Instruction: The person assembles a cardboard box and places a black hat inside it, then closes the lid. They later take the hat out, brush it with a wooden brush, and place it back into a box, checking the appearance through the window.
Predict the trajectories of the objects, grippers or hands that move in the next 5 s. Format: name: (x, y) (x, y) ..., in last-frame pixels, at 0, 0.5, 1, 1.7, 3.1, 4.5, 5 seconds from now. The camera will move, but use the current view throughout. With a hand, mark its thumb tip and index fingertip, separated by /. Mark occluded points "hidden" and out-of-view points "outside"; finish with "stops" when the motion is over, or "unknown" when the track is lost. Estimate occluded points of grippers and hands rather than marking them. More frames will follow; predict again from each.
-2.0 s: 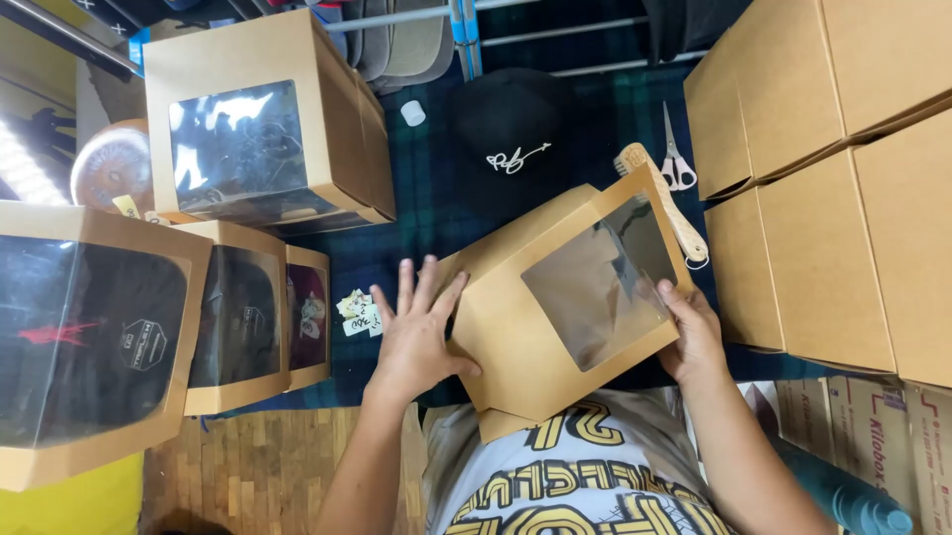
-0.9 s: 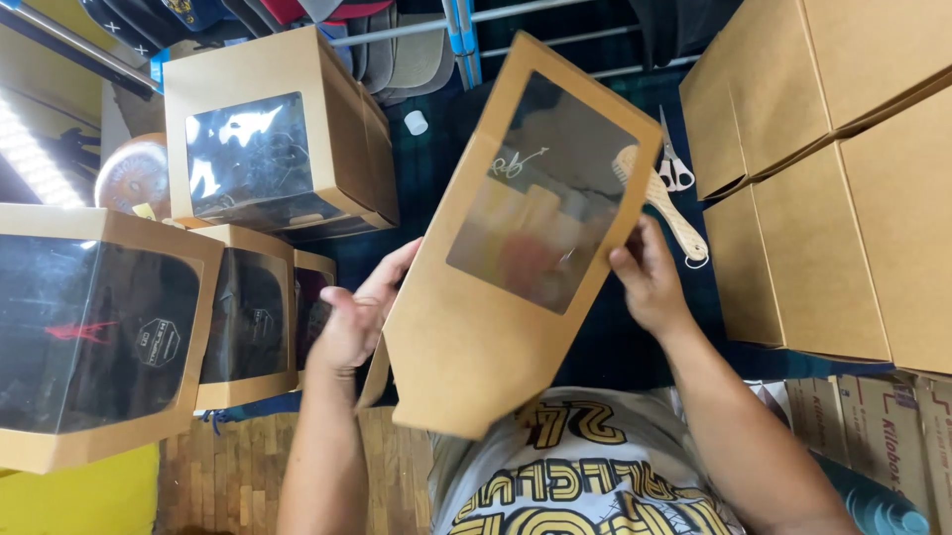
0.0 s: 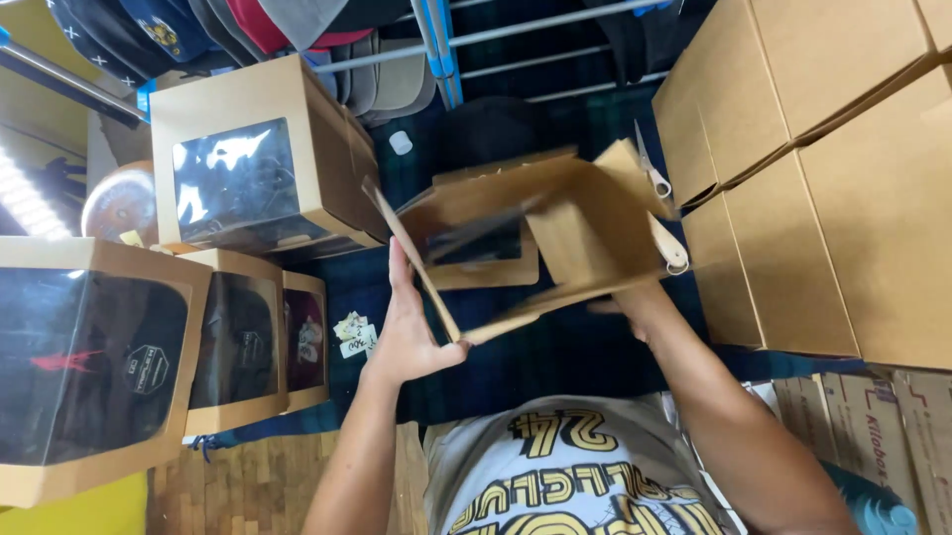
cardboard box with clear window: (521, 245) (521, 200) (521, 236) (540, 258) (512, 292) (506, 306) (505, 296)
left hand: (469, 343)/(389, 236) (435, 345)/(425, 257) (479, 343)/(407, 231) (470, 314)/(473, 240) (525, 326)/(519, 297) (377, 309)/(362, 262) (444, 296)/(456, 238)
right hand: (596, 247)/(606, 245) (689, 297)/(681, 107) (586, 288)/(607, 143) (628, 321)/(646, 183) (546, 310)/(561, 272) (545, 309)/(578, 234) (546, 302)/(567, 224)

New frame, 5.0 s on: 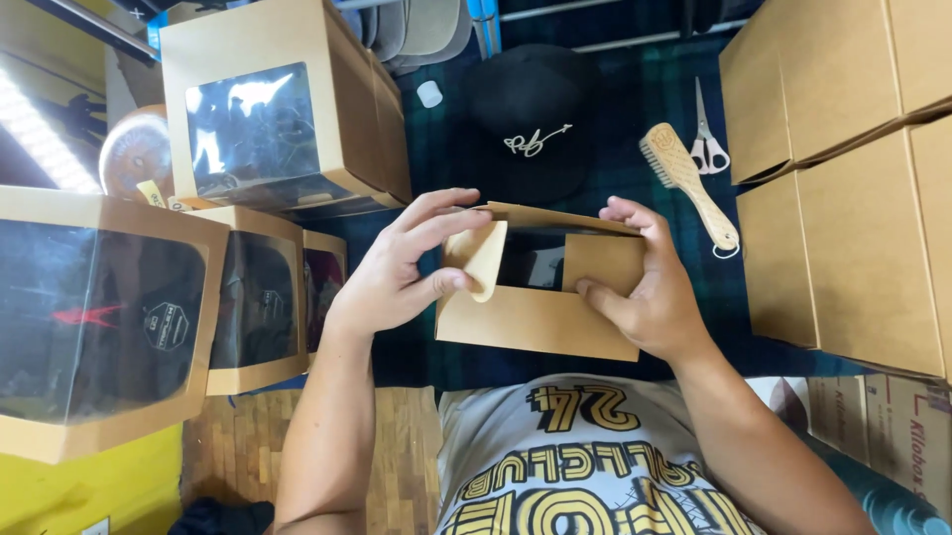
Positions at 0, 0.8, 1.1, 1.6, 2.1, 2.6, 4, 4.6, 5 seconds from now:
cardboard box with clear window: (538, 282) (528, 269) (531, 282) (538, 284) (541, 277) (537, 277) (509, 216) (474, 257) (394, 264)
left hand: (473, 284)/(489, 216) (496, 264)/(472, 220) (477, 254)/(496, 239) (499, 288)/(494, 244) (506, 260)/(505, 216) (494, 253)/(509, 232) (421, 304)/(369, 269) (412, 326)/(415, 251) (360, 348)/(332, 283)
right hand: (581, 288)/(614, 204) (518, 319)/(530, 284) (579, 302)/(576, 279) (577, 311)/(590, 239) (580, 261)/(600, 216) (576, 270)/(567, 243) (667, 191)/(662, 178) (562, 152)/(553, 159) (557, 219)/(575, 173)

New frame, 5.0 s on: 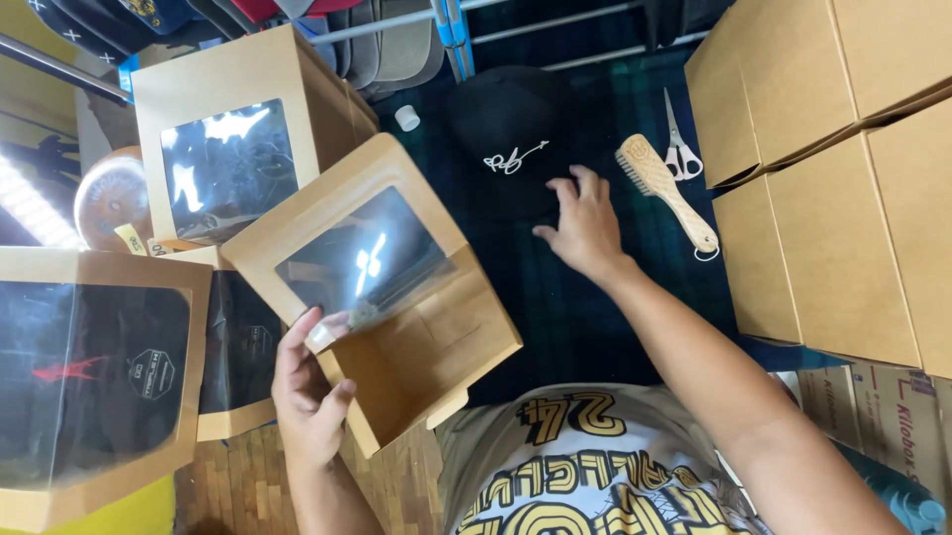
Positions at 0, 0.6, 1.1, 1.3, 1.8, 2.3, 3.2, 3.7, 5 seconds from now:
cardboard box with clear window: (379, 290) (389, 261) (440, 101) (445, 111) (448, 137) stops
black cap with white logo and green underbrim: (509, 138) (582, 134) (742, 184) (668, 226) (584, 304) (562, 295) (540, 308) (557, 309) (580, 264)
left hand: (350, 377)/(318, 314) (365, 350)/(312, 279) (407, 153)/(377, 90) (423, 176)/(382, 123) (592, 312)/(581, 292) (438, 298)/(441, 290) (439, 294)/(497, 261) (467, 299)/(515, 279) (493, 268)/(474, 298)
right hand: (539, 231)/(552, 185) (682, 188)/(671, 190) (776, 240)/(764, 243) (721, 261)/(721, 251) (626, 301)/(619, 273) (649, 284)/(646, 263) (635, 272)/(644, 226) (649, 232)/(641, 260) (645, 323)/(604, 307)

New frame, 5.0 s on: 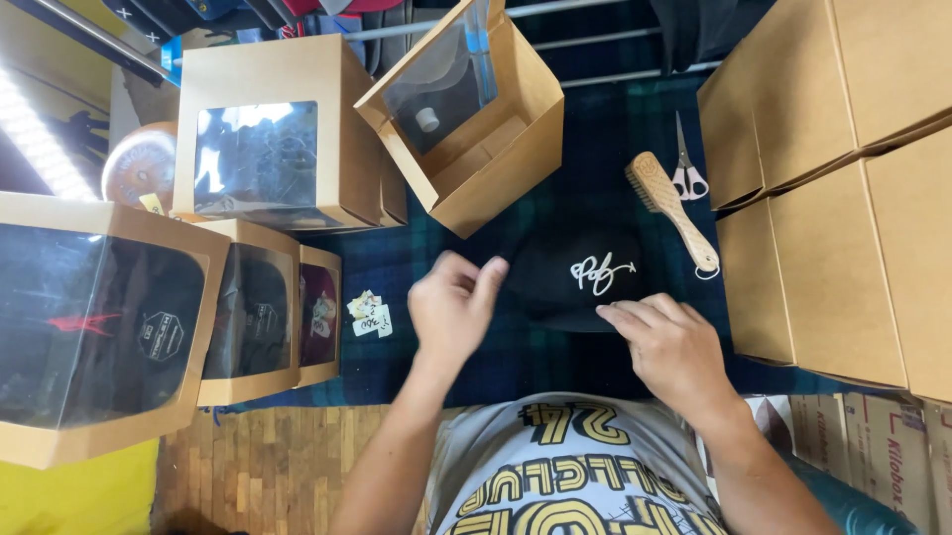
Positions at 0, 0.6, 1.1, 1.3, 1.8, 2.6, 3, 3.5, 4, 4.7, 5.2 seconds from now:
cardboard box with clear window: (469, 119) (501, 195) (562, 147) (573, 182) (548, 222) (542, 234) (550, 239) (549, 217) (533, 224) (539, 230) (539, 232)
black cap with white logo and green underbrim: (583, 260) (719, 219) (581, 236) (589, 261) (558, 242) (534, 261) (539, 237) stops
left hand: (499, 260)/(478, 288) (482, 263)/(466, 272) (473, 242)/(460, 250) (506, 244)/(492, 209) (452, 231)/(467, 218) (462, 228)/(476, 205) (473, 240)/(482, 201) (463, 227)/(454, 188) (469, 217)/(456, 195) (458, 287)/(453, 274) (466, 287)/(461, 281)
right hand: (642, 328)/(603, 310) (792, 273)/(812, 254) (696, 328)/(689, 269) (705, 334)/(703, 290) (677, 264)/(651, 228) (562, 285)/(539, 267) (613, 256)/(597, 256) (612, 224)/(622, 188) (661, 270)/(643, 203) (613, 270)/(620, 257) (619, 280)/(622, 275)

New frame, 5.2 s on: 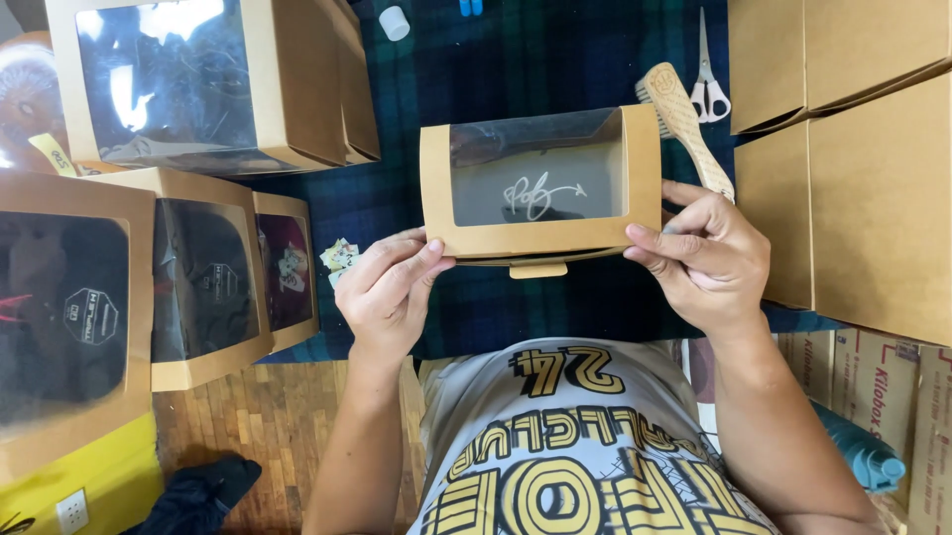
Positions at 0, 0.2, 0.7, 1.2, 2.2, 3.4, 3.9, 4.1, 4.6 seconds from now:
cardboard box with clear window: (538, 186) (538, 189) (536, 191) (537, 194) (537, 183) (539, 188) (538, 183) (560, 189) (565, 144)
black cap with white logo and green underbrim: (535, 184) (535, 184) (535, 184) (535, 184) (535, 184) (535, 184) (535, 181) (551, 188) (559, 142)
left hand: (449, 252)/(444, 245) (437, 255)/(446, 251) (433, 258)/(446, 249) (531, 274)/(535, 269) (537, 279)/(535, 282) (561, 251)/(540, 266) (451, 241)/(433, 193) (486, 288)/(458, 228) (473, 231)/(436, 166)
right hand: (632, 238)/(635, 232) (629, 242)/(631, 237) (626, 258)/(632, 244) (620, 259)/(626, 247) (619, 246)/(629, 233) (615, 253)/(626, 244) (662, 255)/(679, 204) (666, 262)/(674, 213) (685, 192)/(706, 131)

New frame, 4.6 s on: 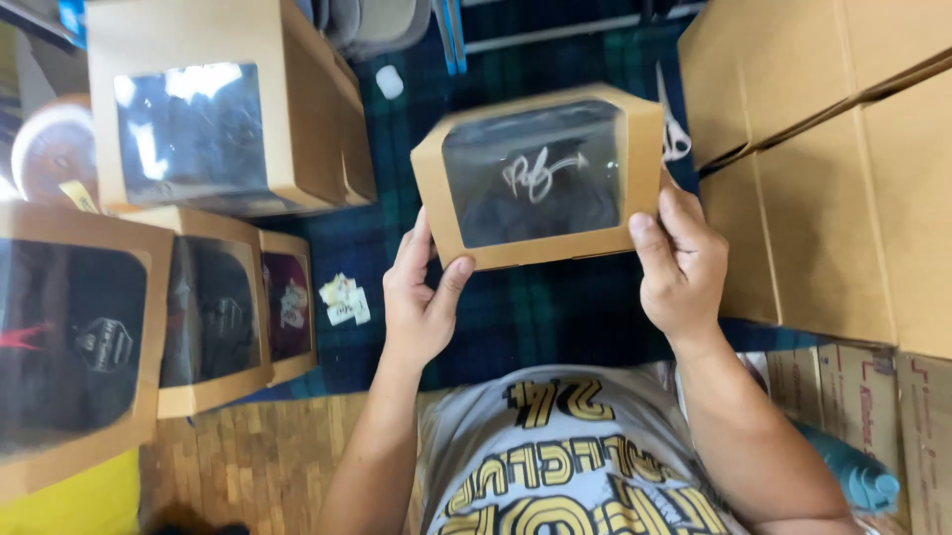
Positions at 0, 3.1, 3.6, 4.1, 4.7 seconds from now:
left hand: (462, 257)/(428, 200) (519, 279)/(520, 255) (517, 278)/(520, 254) (513, 277)/(516, 257) (510, 264)/(501, 238)

